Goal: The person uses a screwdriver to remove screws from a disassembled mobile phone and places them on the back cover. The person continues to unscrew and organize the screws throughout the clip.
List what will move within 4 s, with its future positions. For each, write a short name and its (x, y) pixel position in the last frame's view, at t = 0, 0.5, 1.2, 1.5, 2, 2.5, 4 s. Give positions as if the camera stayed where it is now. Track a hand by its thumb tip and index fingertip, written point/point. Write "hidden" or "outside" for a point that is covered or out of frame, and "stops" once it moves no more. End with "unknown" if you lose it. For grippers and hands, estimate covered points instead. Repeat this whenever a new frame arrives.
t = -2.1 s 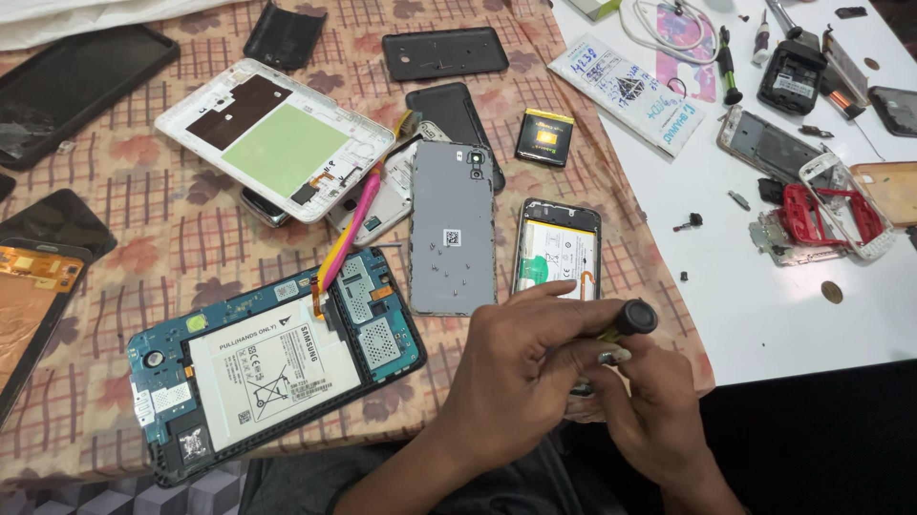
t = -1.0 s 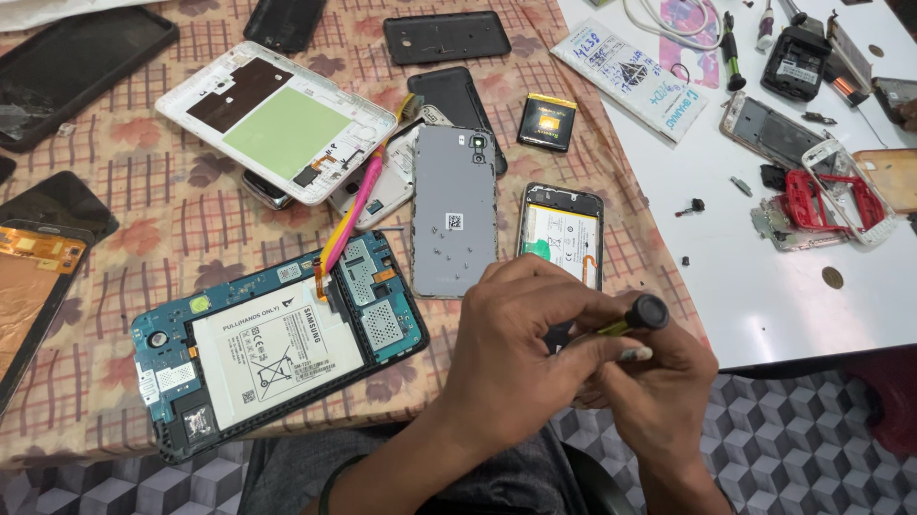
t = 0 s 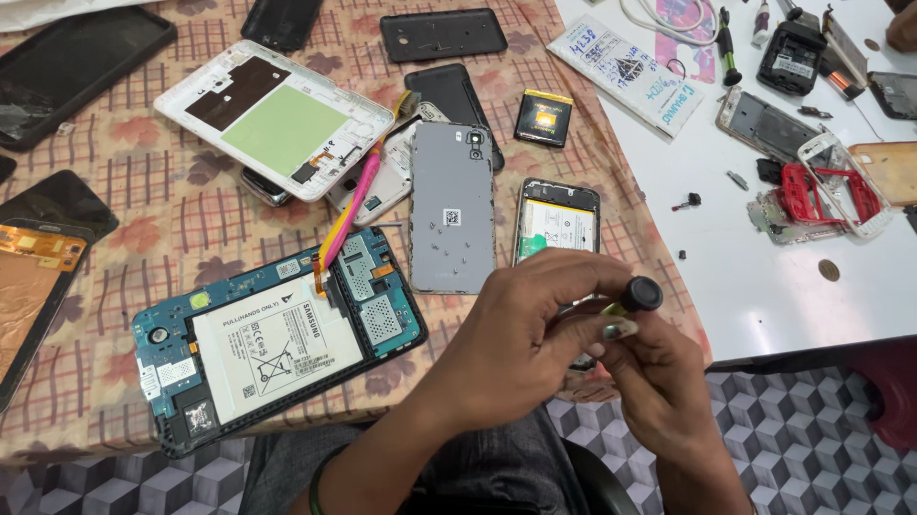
black and green precision screwdriver: (616, 309) (612, 315) (602, 312) (609, 324) (651, 328) (660, 325) (656, 291)
left hand: (601, 324)/(627, 287) (623, 335)/(626, 296) (605, 333)/(624, 305) (629, 347)/(619, 306) (563, 307)/(541, 268) (433, 285)/(416, 265) (417, 304)/(404, 284)
right hand: (600, 346)/(593, 331) (597, 347)/(595, 310) (601, 345)/(591, 320) (579, 354)/(583, 322) (606, 331)/(603, 324) (618, 331)/(615, 324) (621, 295)/(612, 286)

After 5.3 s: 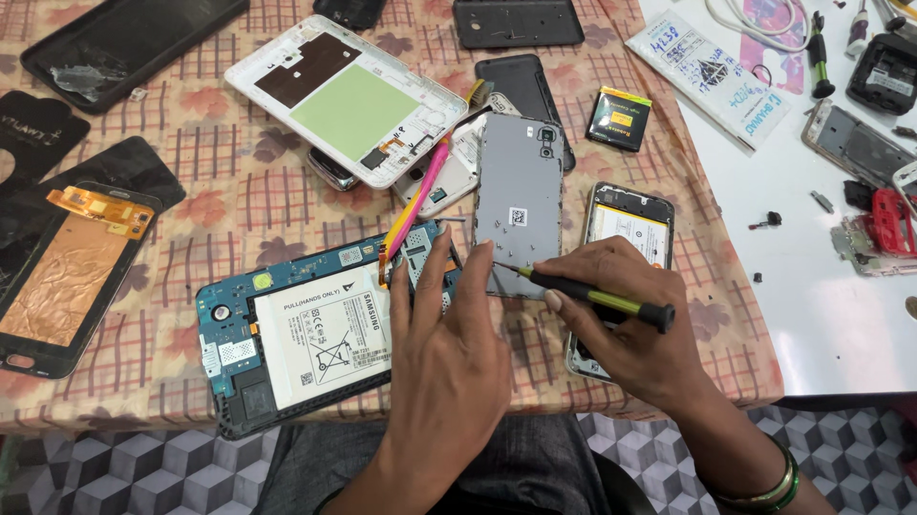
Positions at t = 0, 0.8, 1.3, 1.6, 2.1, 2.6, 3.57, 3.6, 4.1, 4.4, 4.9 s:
black and green precision screwdriver: (587, 292) (614, 284) (786, 316) (823, 356) (771, 370) (757, 369) (721, 347) (721, 346) (734, 326) (722, 329) (708, 338)
left hand: (489, 323)/(474, 245) (486, 328)/(483, 269) (476, 335)/(470, 270) (477, 346)/(473, 294) (592, 384)/(569, 358) (590, 387)/(566, 360) (705, 352)/(758, 318) (711, 351)/(759, 320) (758, 344)/(760, 319) (772, 352)/(754, 315) (740, 360)/(732, 322)
right hand: (547, 299)/(543, 266) (572, 285)/(568, 254) (748, 305)/(734, 294) (792, 354)/(779, 337) (731, 361)/(782, 353) (724, 361)/(766, 349) (687, 360)/(681, 350) (686, 360)/(680, 350) (685, 349)/(701, 321) (689, 355)/(680, 347) (672, 358)/(682, 325)

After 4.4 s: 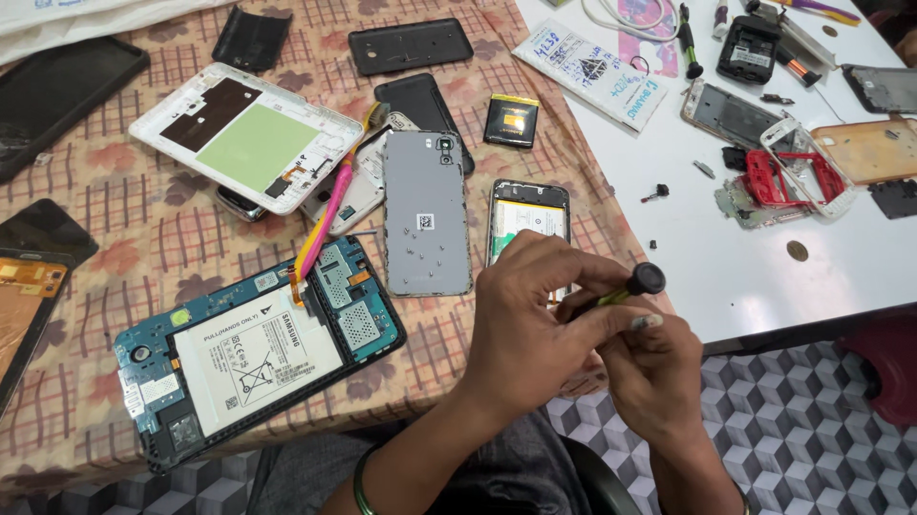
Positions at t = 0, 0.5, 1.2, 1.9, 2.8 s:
black and green precision screwdriver: (613, 296) (600, 306) (612, 325) (601, 309) (593, 294)
left hand: (641, 308)/(624, 278) (617, 319)/(607, 287) (632, 334)/(625, 300) (613, 320)/(598, 287) (596, 308)/(606, 276)
right hand: (601, 326)/(590, 319) (581, 331)/(585, 299) (583, 344)/(587, 312) (570, 335)/(574, 298) (585, 328)/(585, 302)

